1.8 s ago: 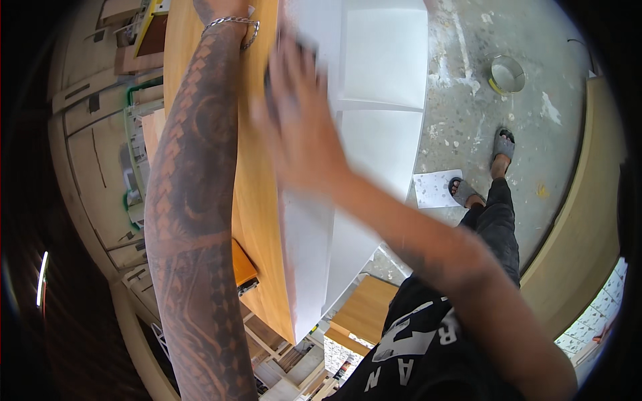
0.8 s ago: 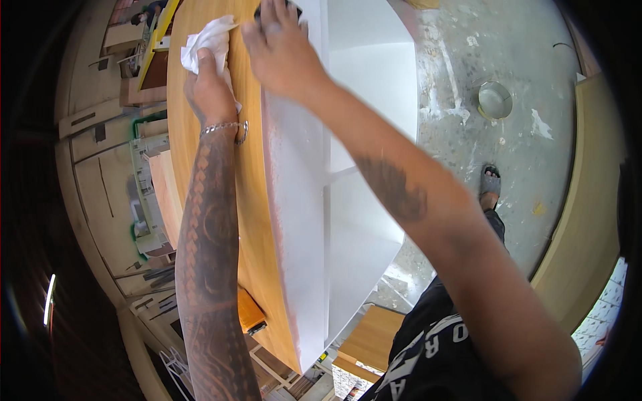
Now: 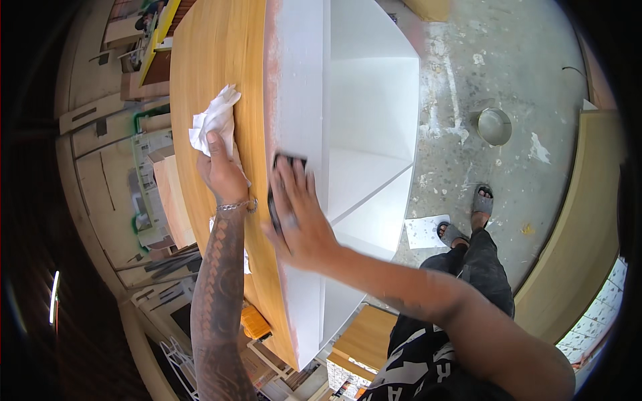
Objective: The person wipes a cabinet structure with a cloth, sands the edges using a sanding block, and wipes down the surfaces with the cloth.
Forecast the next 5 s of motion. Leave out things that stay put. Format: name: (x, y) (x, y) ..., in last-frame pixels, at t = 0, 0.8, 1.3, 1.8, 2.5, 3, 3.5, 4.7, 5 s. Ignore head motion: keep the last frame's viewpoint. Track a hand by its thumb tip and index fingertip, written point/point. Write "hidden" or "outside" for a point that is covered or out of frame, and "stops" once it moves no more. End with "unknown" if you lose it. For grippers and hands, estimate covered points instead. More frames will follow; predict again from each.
crumpled white cloth: (215, 121) (216, 114) (218, 125) (217, 122) (212, 162) (325, 336) hidden (302, 267) outside
black sanding block: (287, 188) (286, 56) (283, 96) (288, 199) hidden hidden (586, 123) (582, 112) (576, 92)
left hand: (208, 131)/(218, 119) (210, 125)/(220, 111) (213, 132)/(221, 118) (213, 132)/(220, 117) (192, 179)/(202, 153) (325, 339)/(323, 324) unknown
right hand: (256, 213)/(272, 154) (251, 91)/(286, 50) (251, 118)/(279, 62) (267, 210)/(283, 155) (427, 230)/(424, 204) (590, 180)/(586, 182) (587, 110)/(584, 110) (577, 91)/(575, 96) (586, 85)/(580, 85)

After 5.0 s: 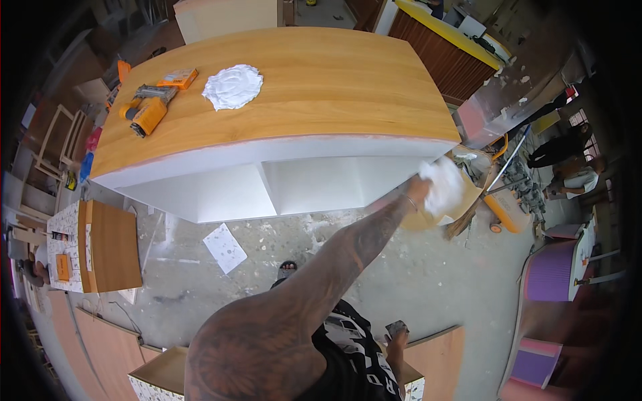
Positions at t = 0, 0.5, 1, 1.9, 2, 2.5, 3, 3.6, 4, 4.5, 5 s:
crumpled white cloth: (442, 186) (181, 213) (238, 138) (282, 140) (325, 142) (446, 153) (426, 208) (444, 146) (451, 214) (414, 150) (373, 131)
black sanding block: (396, 330) (406, 302) (415, 270) (416, 316) (418, 328) (427, 335) (411, 334) (410, 319) (393, 334) (403, 328) (399, 327)
left hand: (437, 191)/(430, 190) (186, 204)/(189, 194) (249, 145)/(224, 136) (314, 152)/(301, 131) (352, 152)/(345, 133) (457, 167)/(464, 154) (431, 203)/(422, 197) (447, 165)/(454, 162) (461, 207)/(455, 200) (406, 165)/(420, 162) (359, 142)/(379, 146)
right hand: (406, 336)/(403, 333) (397, 341)/(393, 342) (419, 264)/(417, 263) (424, 312)/(420, 313) (426, 321)/(421, 322) (436, 332)/(429, 333) (420, 328)/(409, 330) (417, 316)/(407, 319) (402, 331)/(392, 333) (410, 325)/(401, 326) (407, 324)/(397, 328)

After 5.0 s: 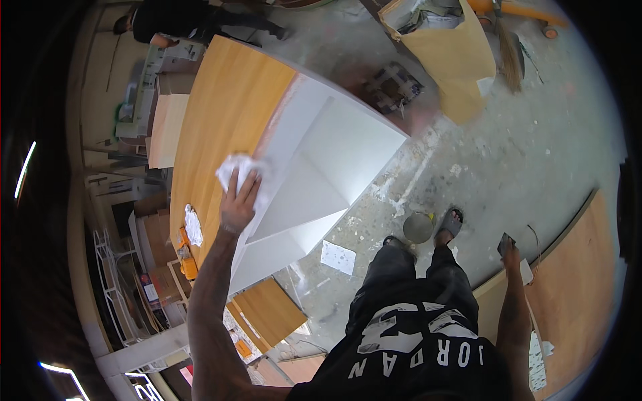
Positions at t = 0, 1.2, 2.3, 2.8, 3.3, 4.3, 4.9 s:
crumpled white cloth: (242, 176) (217, 231) (214, 254) (230, 188) (208, 273) (201, 297) (234, 159)
black sanding block: (506, 245) (418, 231) hidden hidden hidden hidden hidden
left hand: (247, 194)/(259, 176) (222, 239)/(214, 226) (224, 246)/(214, 252) (263, 180)/(249, 180) (214, 262)/(206, 269) (199, 289)/(198, 295) (264, 151)/(254, 145)
right hand: (511, 238)/(506, 245) (420, 232)/(426, 228) (410, 203)/(413, 199) (409, 211)/(411, 206) (409, 214)/(412, 208) (417, 228)/(421, 219) (420, 226)/(424, 219)

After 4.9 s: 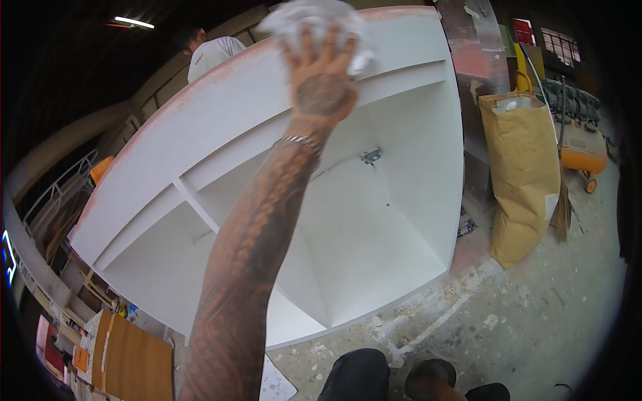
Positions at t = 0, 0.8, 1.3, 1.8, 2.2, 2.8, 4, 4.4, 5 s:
crumpled white cloth: (319, 33) (259, 45) (399, 15) (220, 102) (260, 61) (169, 109) hidden (288, 42) (277, 15)
black sanding block: hidden hidden hidden hidden hidden hidden (530, 287) (466, 344) (476, 315)
left hand: (347, 67)/(351, 37) (297, 65)/(289, 33) (414, 48)/(422, 26) (244, 122)/(239, 97) (316, 70)/(297, 54) (204, 116)/(187, 96) unknown
right hand: (415, 389)/(422, 382) (413, 389)/(419, 383) (413, 385)/(418, 380) (415, 381)/(420, 376) (417, 379)/(421, 375) (418, 378)/(422, 376) (540, 288)/(536, 284) (469, 339)/(472, 339) (477, 306)/(483, 296)

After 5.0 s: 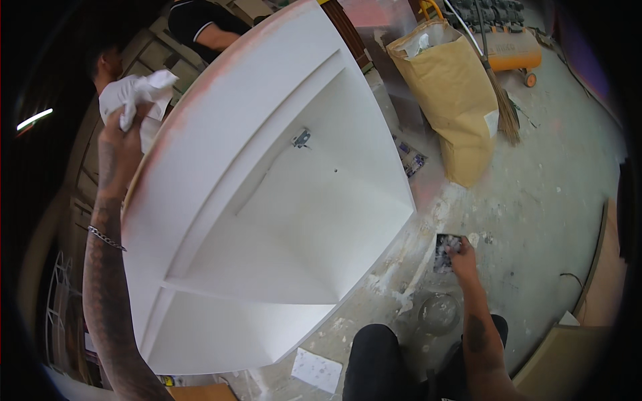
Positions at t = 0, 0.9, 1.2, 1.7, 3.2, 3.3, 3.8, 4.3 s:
crumpled white cloth: (145, 94) (198, 95) stops
black sanding block: (448, 253) (272, 84) (264, 87) (262, 88) (266, 76) (261, 80) (267, 73) (258, 85)
left hand: (140, 111)/(137, 105) (192, 104)/(194, 97) (193, 103)/(193, 95) (195, 103)/(193, 97) (194, 104)/(196, 96) stops
right hand: (445, 245)/(448, 234) (264, 52)/(309, 64) (261, 54)/(306, 63) (265, 51)/(308, 69) (263, 43)/(307, 66) (258, 48)/(300, 71) (264, 43)/(306, 67) (262, 53)/(303, 73)

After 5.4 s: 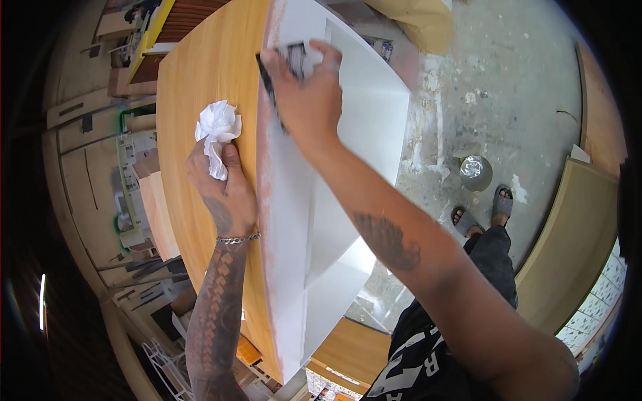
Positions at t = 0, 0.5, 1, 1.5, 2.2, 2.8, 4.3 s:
black sanding block: (284, 80) (284, 89) (284, 102) (283, 70) (286, 75) (289, 56) (293, 34)
left hand: (227, 144)/(216, 137) (228, 144)/(214, 137) (226, 144)/(212, 136) (227, 148)/(215, 136) (225, 157)/(213, 143) (231, 155)/(220, 143) (227, 161)/(215, 144)
right hand: (266, 56)/(314, 49) (266, 57)/(316, 51) (261, 68)/(311, 62) (262, 45)/(314, 41) (262, 67)/(305, 55) (268, 45)/(310, 38) outside/(316, 3)

